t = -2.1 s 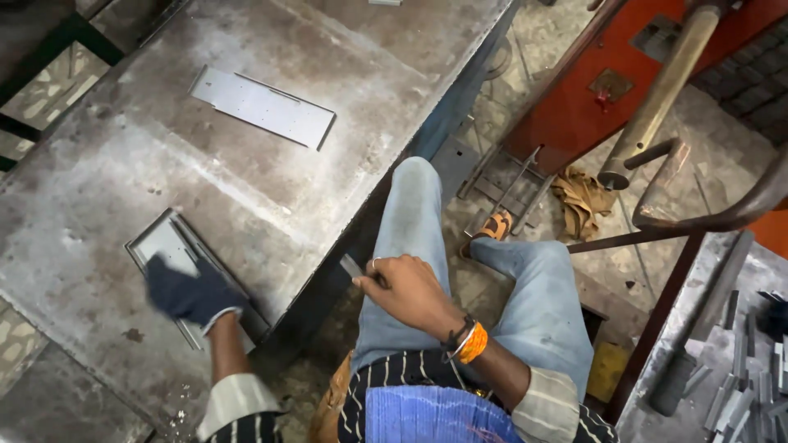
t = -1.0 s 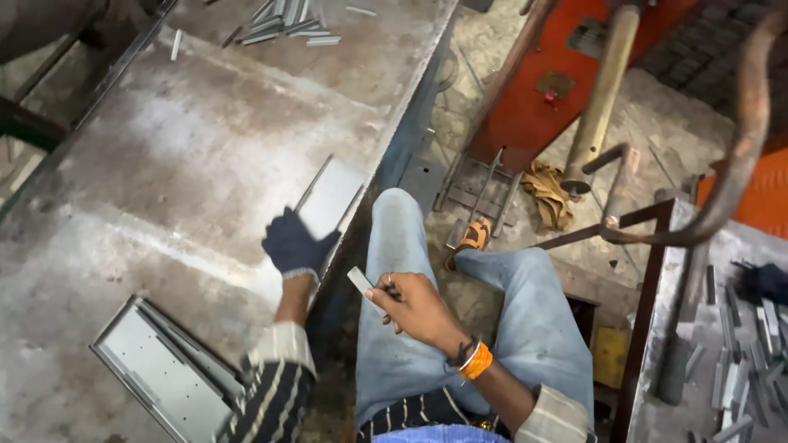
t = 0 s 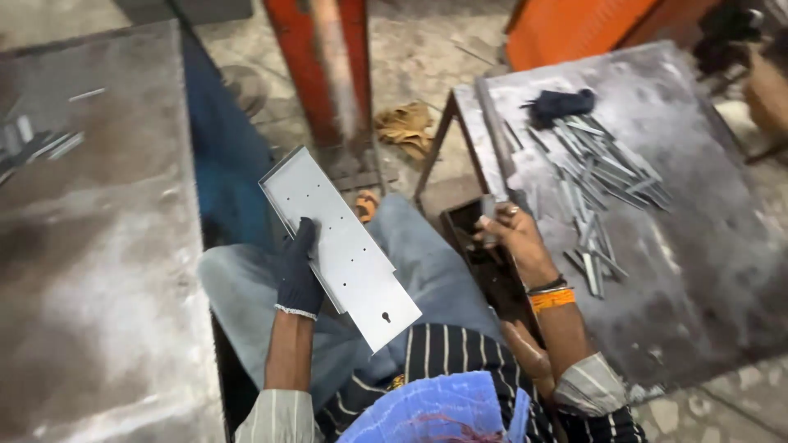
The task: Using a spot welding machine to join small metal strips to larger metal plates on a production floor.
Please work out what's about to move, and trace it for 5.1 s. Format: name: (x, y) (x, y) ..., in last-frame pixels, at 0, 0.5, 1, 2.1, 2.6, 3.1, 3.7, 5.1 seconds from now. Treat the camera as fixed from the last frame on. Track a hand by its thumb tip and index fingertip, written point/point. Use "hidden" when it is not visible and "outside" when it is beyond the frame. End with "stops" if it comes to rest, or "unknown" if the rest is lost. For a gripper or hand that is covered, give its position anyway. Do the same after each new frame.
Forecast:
grey perforated metal plate: (341, 249) (392, 255) (399, 238) (349, 251) (355, 239) (367, 238) (375, 234) (314, 209)
small flat metal piece: (489, 212) hidden hidden (390, 229) (402, 219) (408, 209) (411, 204) hidden
narrow metal channel strip: hidden (549, 205) (403, 229) (377, 219) (385, 193) (388, 181) (393, 173) (332, 176)
left hand: (304, 223)/(318, 222) (349, 224)/(359, 223) (378, 236)/(379, 230) (346, 260)/(343, 249) (358, 242)/(347, 225) (356, 222)/(349, 206) (356, 210)/(353, 194) (278, 216)/(266, 193)
right hand: (483, 221)/(484, 216) (539, 203)/(557, 202) (406, 240)/(411, 225) (388, 235)/(398, 202) (393, 223)/(393, 188) (391, 206)/(396, 181) (396, 202)/(423, 207) (322, 196)/(354, 194)

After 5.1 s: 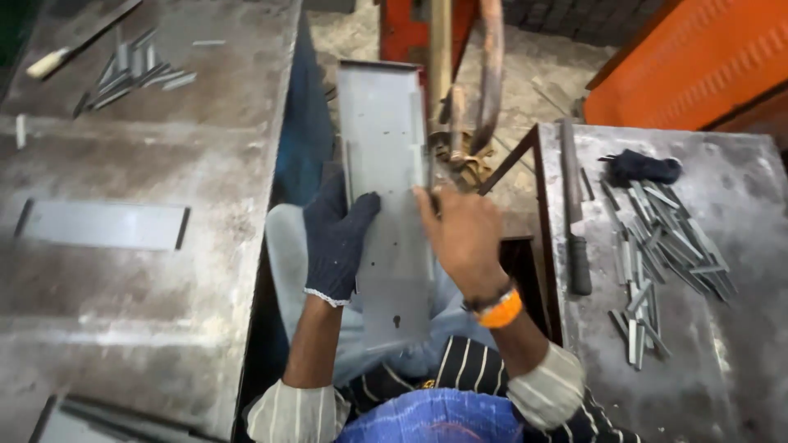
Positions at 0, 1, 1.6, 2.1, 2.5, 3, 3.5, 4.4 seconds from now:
grey perforated metal plate: (389, 203) (151, 374) stops
grey perforated metal plate: (103, 225) (103, 225) (210, 235) (239, 258) (266, 214) (442, 264) (473, 271) (482, 261)
small flat metal piece: hidden (304, 303) (322, 288) (325, 270) (383, 245) hidden hidden hidden
narrow metal channel strip: hidden hidden hidden hidden hidden (607, 279) (616, 273) (485, 253)
left hand: (373, 199)/(367, 175) (197, 268)/(153, 255) (255, 233)/(193, 191) (273, 254)/(212, 229) (229, 195)/(237, 192) (420, 223)/(423, 220) (453, 233)/(452, 227) (452, 250)/(453, 243)
right hand: (416, 194)/(443, 201) (310, 315)/(334, 312) (326, 298)/(351, 303) (332, 283)/(347, 293) (393, 254)/(389, 247) (588, 272)/(607, 282) (605, 269)/(620, 277) (491, 252)/(496, 249)

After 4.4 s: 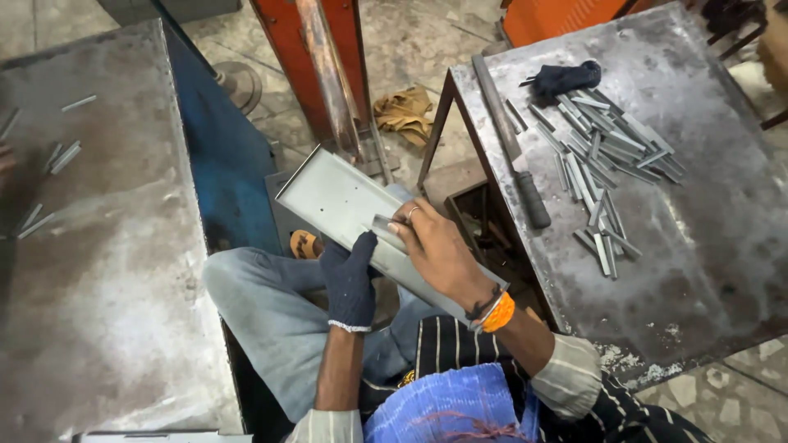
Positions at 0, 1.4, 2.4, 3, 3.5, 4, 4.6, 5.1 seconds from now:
grey perforated metal plate: (388, 240) (337, 244) (354, 243) (355, 243) (332, 192) (322, 182) (330, 202) (271, 296)
small flat metal piece: hidden (380, 231) (384, 209) (381, 210) hidden hidden hidden hidden
narrow metal channel strip: (389, 230) (361, 206) (364, 185) (365, 185) (367, 171) (357, 177) (352, 178) (271, 270)
left hand: (367, 236)/(370, 228) (327, 253)/(315, 232) (329, 226)/(307, 197) (330, 226)/(312, 201) (305, 173)/(292, 147) (295, 164)/(286, 142) (300, 213)/(296, 189) (236, 306)/(232, 294)
right hand: (393, 227)/(400, 222) (367, 226)/(367, 195) (365, 205)/(378, 188) (364, 205)/(376, 196) (370, 203)/(377, 165) (363, 200)/(360, 169) (343, 203)/(389, 212) (278, 286)/(308, 281)

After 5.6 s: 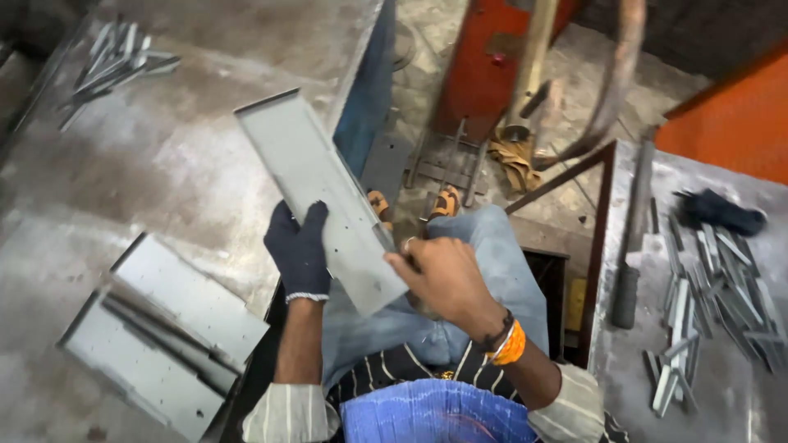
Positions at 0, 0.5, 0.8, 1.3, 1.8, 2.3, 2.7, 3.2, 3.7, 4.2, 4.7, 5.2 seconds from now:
grey perforated metal plate: (323, 203) (192, 294) (199, 284) stops
small flat metal piece: hidden (356, 271) (381, 252) (528, 252) (542, 204) (560, 145) (578, 87) (588, 57) (579, 53) (541, 182) (517, 264) (511, 245)
long metal file with black handle: (634, 234) (634, 234) (634, 234) (634, 234) (649, 234) (610, 217) (586, 187) (590, 181) (596, 171) (651, 253) (655, 242) (655, 242)
left hand: (322, 207)/(311, 195) (177, 301)/(142, 308) (234, 247)/(226, 239) (519, 254)/(522, 248) (514, 225)/(514, 226) (556, 135)/(558, 132) (606, 80)/(615, 90) (609, 67)/(617, 82) (605, 54)/(615, 54) (507, 201)/(517, 210) (516, 229)/(537, 235) (501, 211)/(510, 213)
right hand: (388, 258)/(414, 267) (362, 285)/(375, 282) (388, 268)/(390, 259) (526, 273)/(517, 258) (622, 269)/(658, 265) (599, 256)/(592, 257) (593, 229)/(566, 219) (599, 225)/(570, 230) (604, 209)/(573, 211) (636, 280)/(634, 292) (611, 258)/(626, 255) (508, 259)/(510, 258)

